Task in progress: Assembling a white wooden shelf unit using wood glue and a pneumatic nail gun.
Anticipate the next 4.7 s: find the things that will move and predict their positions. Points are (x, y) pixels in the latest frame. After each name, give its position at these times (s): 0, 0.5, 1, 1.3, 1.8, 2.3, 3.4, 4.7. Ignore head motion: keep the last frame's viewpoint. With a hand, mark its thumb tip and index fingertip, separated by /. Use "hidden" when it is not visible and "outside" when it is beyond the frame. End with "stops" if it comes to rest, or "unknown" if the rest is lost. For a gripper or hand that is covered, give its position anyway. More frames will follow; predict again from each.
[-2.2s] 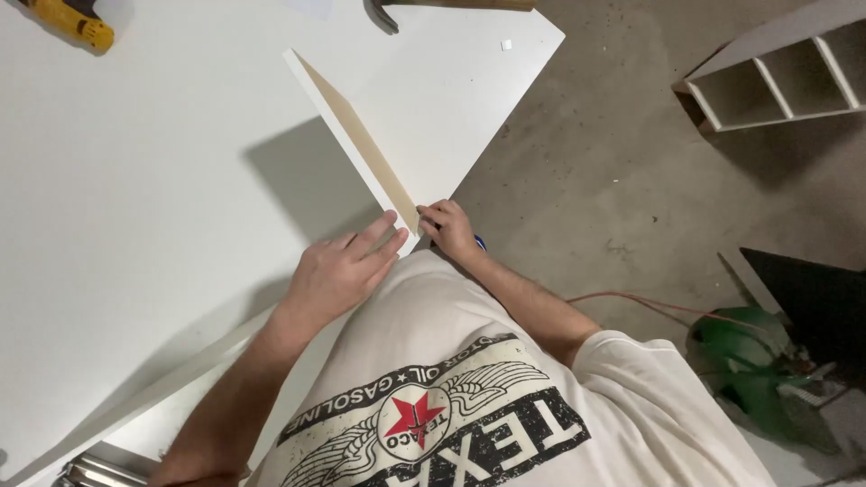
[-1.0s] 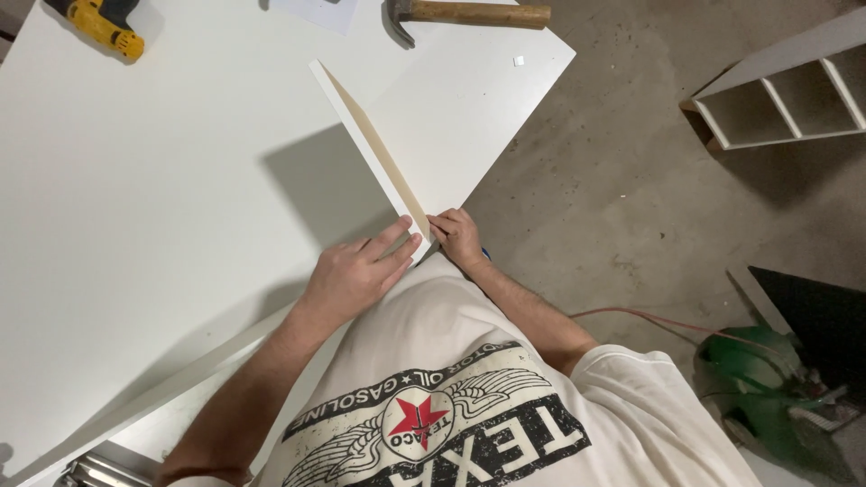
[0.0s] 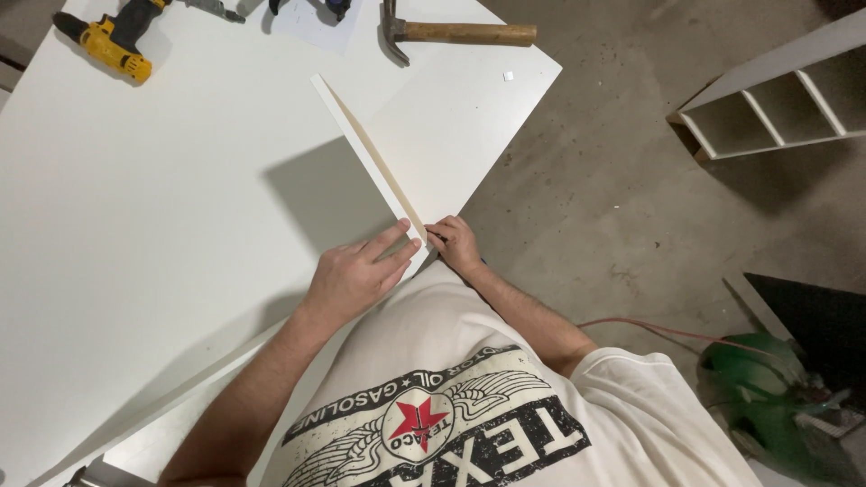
left hand: (407, 259)/(422, 243) (405, 260)/(423, 244) (405, 259)/(418, 248) (405, 259)/(414, 249) (404, 258)/(419, 246) (409, 260)/(418, 246) (408, 260)/(419, 245) (404, 237)/(402, 231)
right hand: (426, 235)/(425, 227) (427, 234)/(426, 227) (467, 132)/(468, 128) (455, 111)/(458, 101) (461, 121)/(464, 114) (465, 169)/(462, 157) (445, 173)/(441, 164) (423, 235)/(419, 232)

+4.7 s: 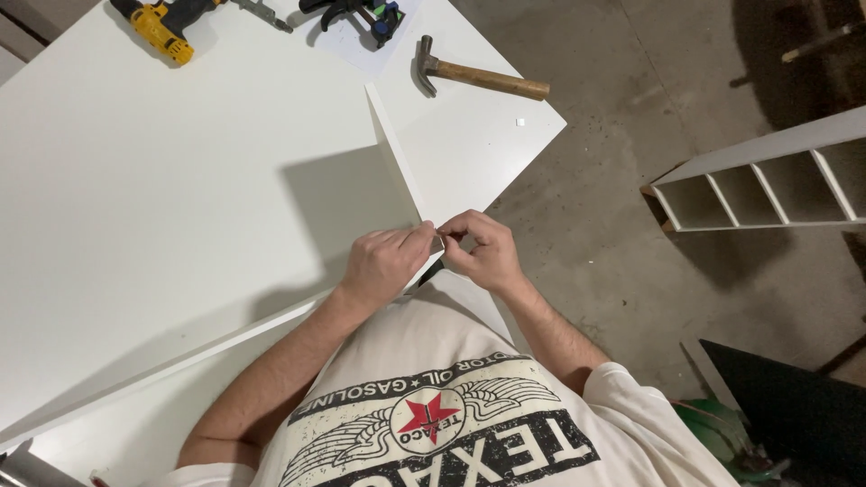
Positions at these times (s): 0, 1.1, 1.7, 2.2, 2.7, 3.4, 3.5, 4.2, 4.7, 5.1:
left hand: (428, 235)/(427, 230) (434, 258)/(438, 239) (434, 258)/(436, 241) (434, 257)/(437, 240) (435, 258)/(437, 239) (435, 258)/(436, 239) (433, 260)/(436, 241) (435, 255)/(432, 249) (428, 258)/(432, 250) (427, 259)/(432, 249)
right hand: (444, 237)/(442, 233) (453, 254)/(452, 246) (434, 258)/(433, 255) (431, 254)/(432, 251) (432, 254)/(433, 249) (431, 252)/(433, 248) (436, 253)/(437, 246) (444, 255)/(446, 244) (436, 254)/(439, 240) (434, 256)/(443, 239)

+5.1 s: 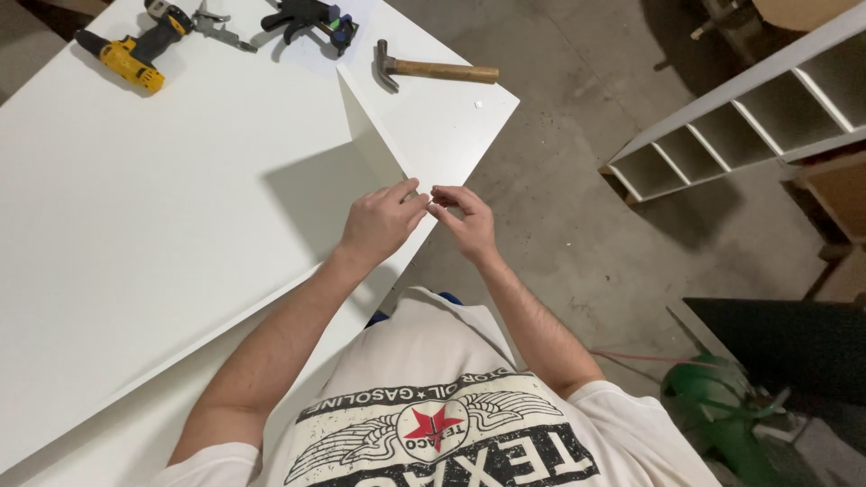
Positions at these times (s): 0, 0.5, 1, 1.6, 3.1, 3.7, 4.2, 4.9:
silver pneumatic nail gun with red hose: outside outside outside outside outside outside (426, 456) (814, 384)
left hand: (422, 209)/(425, 199) (425, 208)/(425, 189) (429, 206)/(424, 185) (447, 209)/(442, 187) outside outside outside (359, 409)/(343, 417)
right hand: (428, 207)/(433, 190) (473, 190)/(475, 204) (463, 193)/(471, 207) (489, 204)/(438, 227) (282, 433)/(294, 443) outside outside/(404, 469) (836, 427)/(820, 426)

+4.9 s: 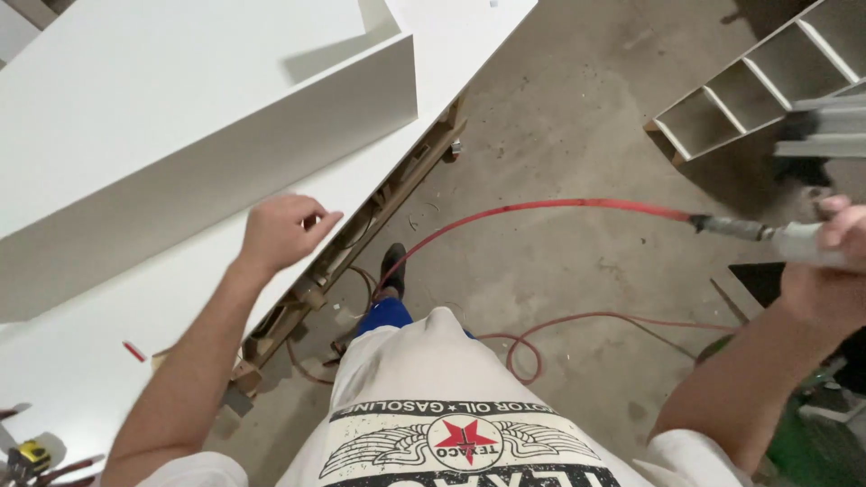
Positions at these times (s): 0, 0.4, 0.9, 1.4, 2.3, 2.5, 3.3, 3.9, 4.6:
short white panel with tan face: (382, 19) (382, 19) outside outside outside outside outside stops
silver pneumatic nail gun with red hose: (823, 169) (545, 132) (480, 70) (470, 44) (474, 52) (467, 71) (453, 101) stops
left hand: (344, 217)/(331, 228) (353, 10)/(359, 6) outside/(418, 11) (415, 12)/(422, 22) (418, 15)/(430, 18) (415, 19)/(426, 16) (419, 13)/(425, 12) (426, 6)/(439, 7) (424, 7)/(449, 5)
right hand: (856, 247)/(838, 250) (546, 189)/(523, 209) (468, 151)/(440, 176) (451, 113)/(421, 139) (451, 103)/(423, 124) (442, 118)/(418, 120) (430, 131)/(409, 128) (429, 128)/(410, 122) (431, 124)/(414, 116)

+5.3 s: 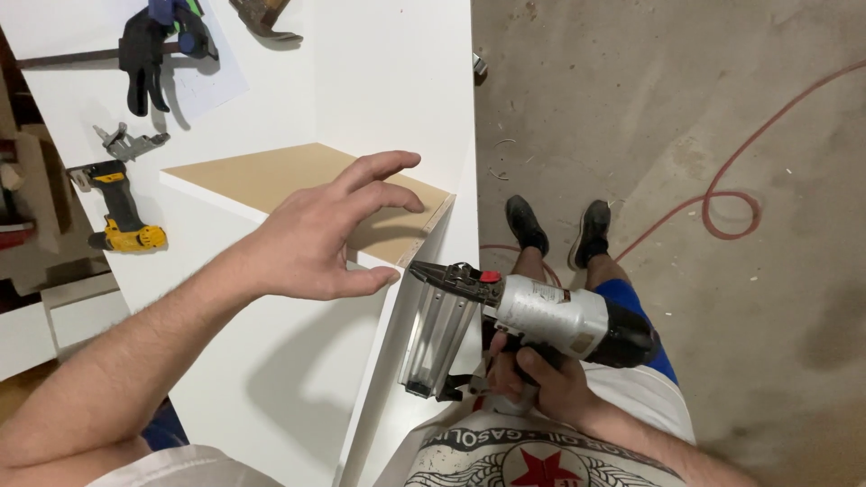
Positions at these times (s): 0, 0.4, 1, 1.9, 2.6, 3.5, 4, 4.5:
short white panel with tan face: (311, 189) (314, 197) (305, 222) (305, 222) (305, 222) (331, 209) (323, 206) (325, 203)
long white panel: (372, 399) (372, 399) (372, 399) (372, 399) (372, 399) (404, 375) (416, 369) (415, 361)
silver pneumatic nail gun with red hose: (525, 321) (582, 307) (583, 168) (376, 41) (381, 51) stops
left hand: (396, 279)/(416, 210) (395, 281)/(412, 209) (299, 343)/(294, 343) (323, 389)/(333, 332) outside (359, 154)/(317, 112) (370, 155)/(345, 117) (372, 154)/(357, 124)
right hand: (521, 353)/(512, 376) (577, 335)/(539, 306) (567, 239)/(605, 152) (403, 97)/(366, 44) (471, 194)/(437, 165) (468, 201)/(465, 190) stops

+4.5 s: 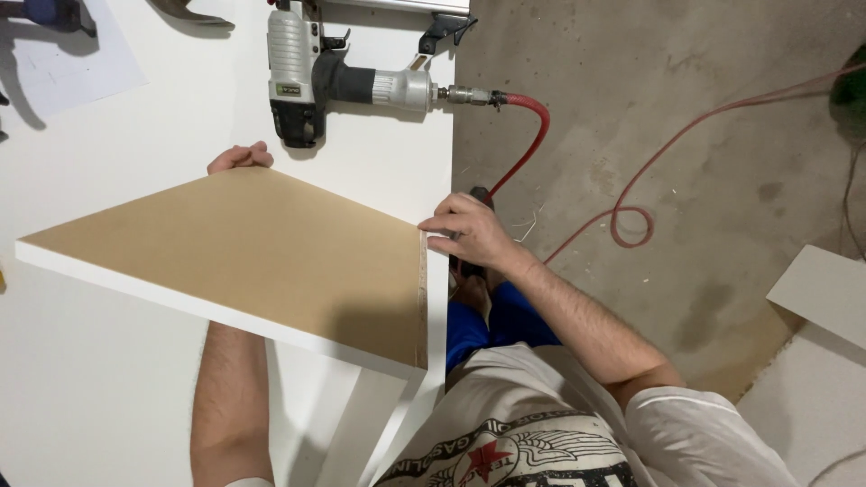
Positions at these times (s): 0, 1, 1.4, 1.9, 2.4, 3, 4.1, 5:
short white panel with tan face: (257, 253) (255, 252) (272, 256) (281, 256) (274, 263) (260, 259) (260, 259) (253, 233)
long white panel: (376, 433) (355, 449) outside (319, 464) (325, 440) (334, 412) (334, 412) (339, 437)
left hand: (318, 185)/(297, 146) (295, 197)/(292, 185) (259, 378)/(244, 381) (398, 363)/(367, 365) (396, 367)/(360, 364) outside outside (89, 205)/(121, 207)
right hand: (425, 239)/(422, 226) (432, 231)/(441, 223) (428, 232)/(440, 224) (423, 230)/(439, 220) (425, 204)/(428, 197) (506, 309)/(498, 299) (642, 471)/(594, 419) (414, 249)/(432, 233)

